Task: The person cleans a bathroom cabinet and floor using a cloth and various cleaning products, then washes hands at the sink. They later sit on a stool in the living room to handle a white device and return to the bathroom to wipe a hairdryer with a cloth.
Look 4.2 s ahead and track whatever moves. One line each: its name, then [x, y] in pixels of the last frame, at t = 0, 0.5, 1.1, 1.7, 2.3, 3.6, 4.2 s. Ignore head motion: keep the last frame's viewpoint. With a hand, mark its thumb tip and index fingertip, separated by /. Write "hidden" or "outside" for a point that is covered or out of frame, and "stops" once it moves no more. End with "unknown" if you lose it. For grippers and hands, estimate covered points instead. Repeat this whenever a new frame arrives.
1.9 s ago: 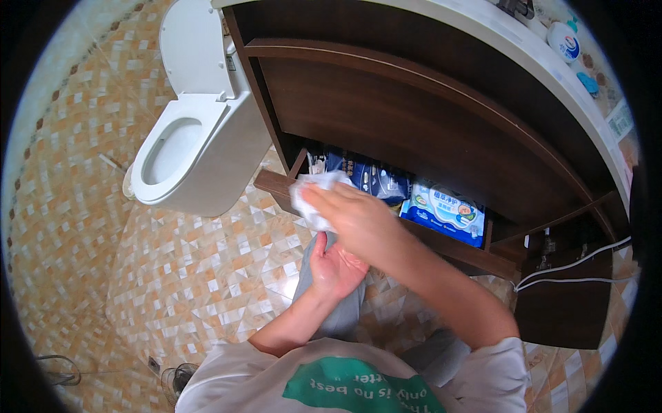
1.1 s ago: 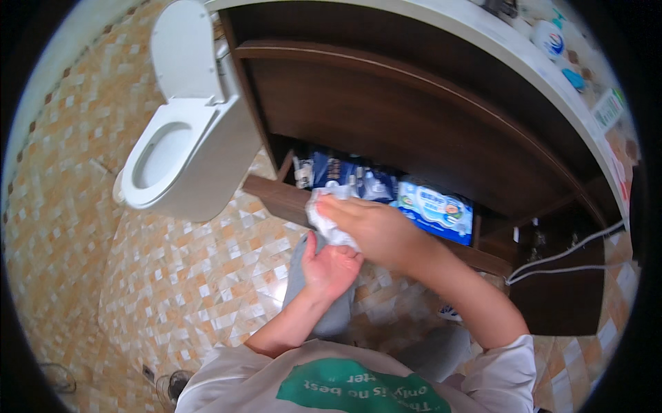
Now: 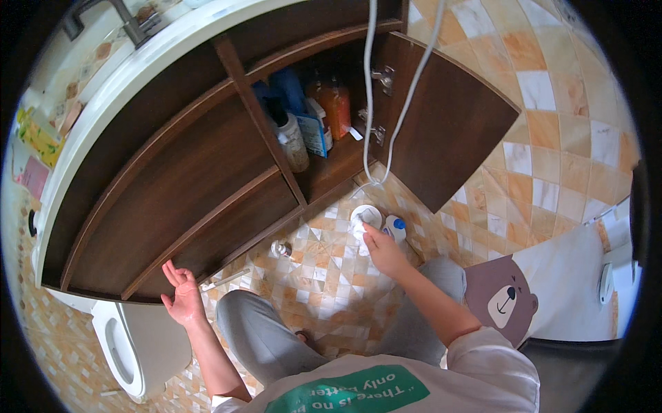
white cloth: [361, 225] [315, 170] [351, 156] stops
dark wooden drawer: [215, 242] [250, 222] stops
flat blue packet: [311, 134] [311, 134] [308, 129] [351, 273] [375, 268] stops
white bottle with black pump: [291, 140] [291, 140] [291, 140] [291, 140] [291, 140] [360, 235] [330, 307]
left hand: [160, 292]/[164, 264] [260, 275]/[268, 269] [330, 138]/[324, 153] [342, 291]/[335, 296] [376, 281]/[374, 286] [320, 229]/[318, 227] [326, 315]/[319, 306]
right hand: [365, 235]/[362, 224] [308, 192]/[305, 180] [341, 169]/[344, 155] [341, 173]/[342, 160] [338, 174]/[344, 157] [335, 178]/[340, 158] [335, 178]/[340, 158]

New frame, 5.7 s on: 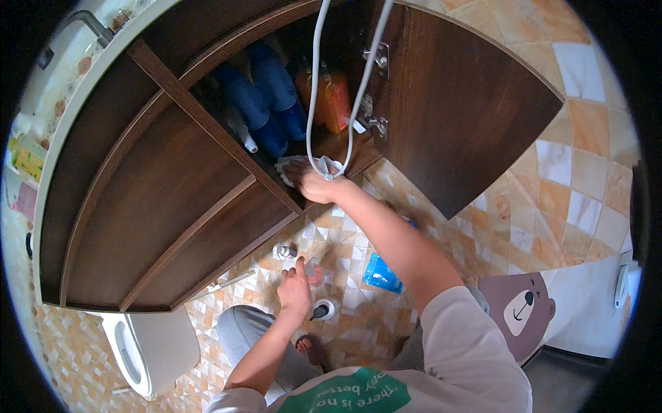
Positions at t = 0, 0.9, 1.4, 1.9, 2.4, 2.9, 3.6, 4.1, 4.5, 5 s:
white cloth: [303, 168] [348, 150] [347, 149] [348, 150] [349, 150] [348, 151] [366, 147] [342, 108] [329, 89] [314, 98]
orange bottle with black cap: [335, 103] [335, 103] [335, 103] [342, 113] [340, 113] [335, 112] [337, 127] [341, 138] [338, 154] [345, 284]
orange bottle with black cap: [308, 91] [308, 91] hidden hidden hidden hidden hidden hidden hidden [316, 117]
left hand: [305, 280]/[298, 260] [318, 195]/[324, 189] [330, 68]/[288, 50] [338, 78]/[303, 66] [335, 78]/[313, 75] [322, 73]/[303, 65] [331, 95]/[308, 84] [332, 112]/[329, 109] [325, 135]/[324, 133] [344, 250]/[346, 250]
right hand: [309, 186]/[301, 175] [339, 167]/[338, 148] [343, 168]/[338, 151] [342, 166]/[341, 150] [340, 169]/[340, 148] [338, 170]/[338, 150] [377, 139]/[369, 143] [343, 107]/[335, 96] [329, 96]/[333, 86] [316, 108]/[318, 90]

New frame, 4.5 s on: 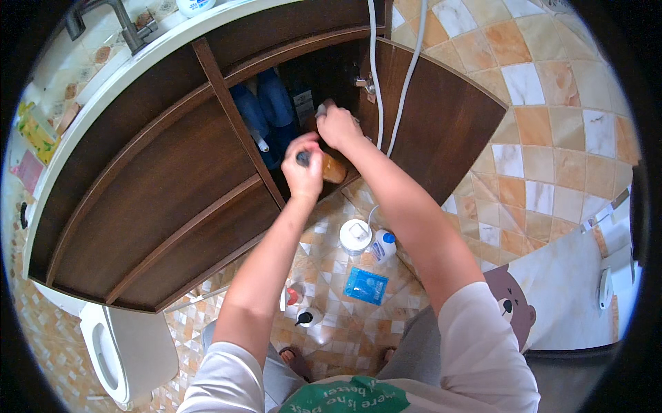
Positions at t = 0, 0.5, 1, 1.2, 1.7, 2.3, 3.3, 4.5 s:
white cloth: [322, 110] [309, 117] [327, 138] [369, 192] [355, 312] [363, 314] [365, 285] [362, 284]
orange bottle with black cap: [327, 166] [329, 289] [350, 277] [348, 271] stops
orange bottle with black cap: hidden [310, 134] [316, 167] [330, 213] [351, 312] stops
left hand: [317, 148]/[317, 146] [329, 254]/[330, 256] [339, 278]/[334, 274] [311, 293]/[309, 284] [268, 273]/[259, 267] [280, 291]/[266, 282] [267, 295]/[257, 281] [259, 265]/[249, 264]
right hand: [322, 117]/[326, 108] [310, 126]/[313, 110] [315, 147]/[324, 132] [348, 200]/[358, 184] [353, 319]/[353, 304] [358, 324]/[367, 308] [365, 293]/[365, 279] [363, 292]/[365, 276]

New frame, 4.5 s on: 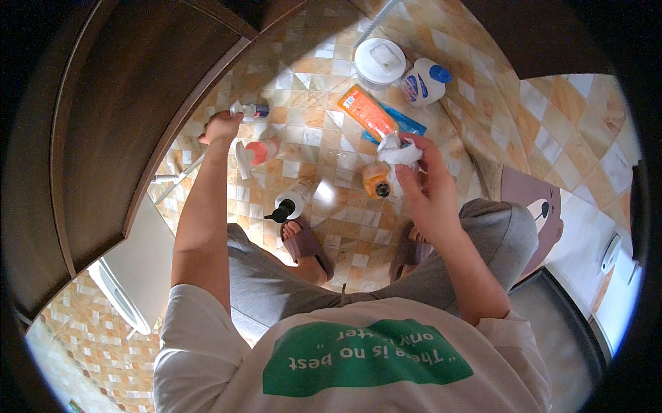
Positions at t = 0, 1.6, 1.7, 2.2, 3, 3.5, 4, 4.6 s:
white cloth: [399, 153] [434, 132] [434, 132] [433, 130] [429, 132] [424, 132] [430, 131] [435, 137]
white and blue spray bottle: [251, 109] [321, 158] [319, 158] [298, 123] [326, 131] [356, 156] [325, 121] [275, 88]
left hand: [241, 115]/[229, 116] [220, 209]/[217, 193] [221, 212]/[217, 194] [236, 217]/[241, 197] [253, 219]/[262, 223] [258, 245]/[276, 255] [253, 195]/[259, 180] [267, 89]/[256, 92]
right hand: [400, 167]/[405, 139] [435, 135]/[440, 109] [435, 135]/[440, 109] [434, 134]/[438, 109] [429, 136]/[434, 111] [425, 137]/[431, 111] [429, 135]/[436, 110] [435, 145]/[440, 121]

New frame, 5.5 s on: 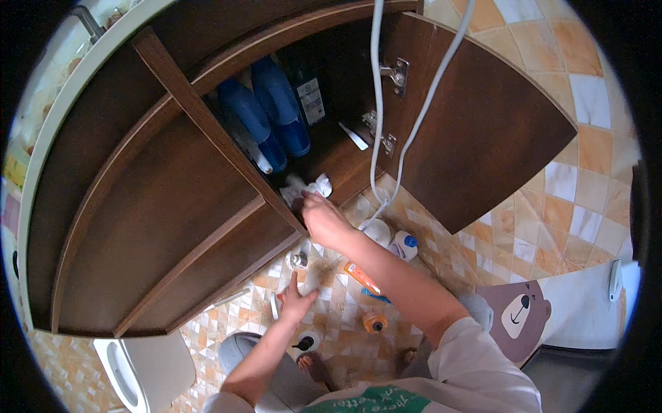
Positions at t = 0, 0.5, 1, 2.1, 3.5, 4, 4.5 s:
white cloth: [307, 189] [332, 133] [356, 142] [326, 236] [334, 125] [325, 167] [313, 222]
small white strip: [353, 135] [353, 135] hidden [332, 272] [329, 287] [335, 290] [335, 305]
left hand: [316, 291]/[292, 275] [327, 296]/[314, 277] [326, 296]/[317, 280] [314, 252]/[332, 252] [333, 275]/[340, 275] [340, 277]/[350, 277] [346, 286]/[353, 289]
right hand: [311, 216]/[300, 203] [329, 162]/[330, 157] [349, 165]/[352, 149] [337, 237]/[329, 225] [333, 135]/[336, 128] [366, 174]/[368, 169] [325, 209]/[329, 209]

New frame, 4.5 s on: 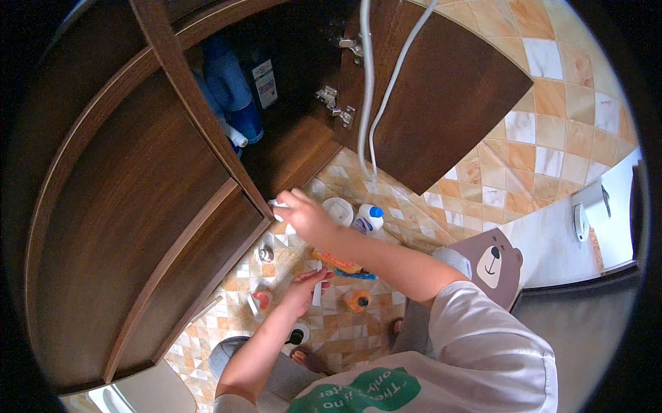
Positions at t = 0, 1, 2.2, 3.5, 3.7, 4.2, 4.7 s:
white cloth: [278, 209] [275, 107] hidden [262, 98] [275, 96] hidden hidden
small white strip: [318, 290] [315, 291] [325, 292] [334, 298] [335, 298] [333, 299] [330, 290]
large blue bottle: [232, 91] [232, 91] [232, 91] [264, 66] [287, 68] [289, 85] [289, 85]
left hand: [323, 268]/[329, 270] [317, 280]/[323, 279] [327, 285]/[332, 285] [339, 290]/[344, 292] [340, 291]/[346, 292] [341, 288]/[343, 291] [336, 284]/[342, 288]
right hand: [288, 192]/[291, 192] [274, 116]/[275, 114] [235, 147]/[235, 150] [273, 95]/[271, 91] [290, 101]/[291, 96] [244, 120]/[243, 120] [238, 123]/[237, 124]

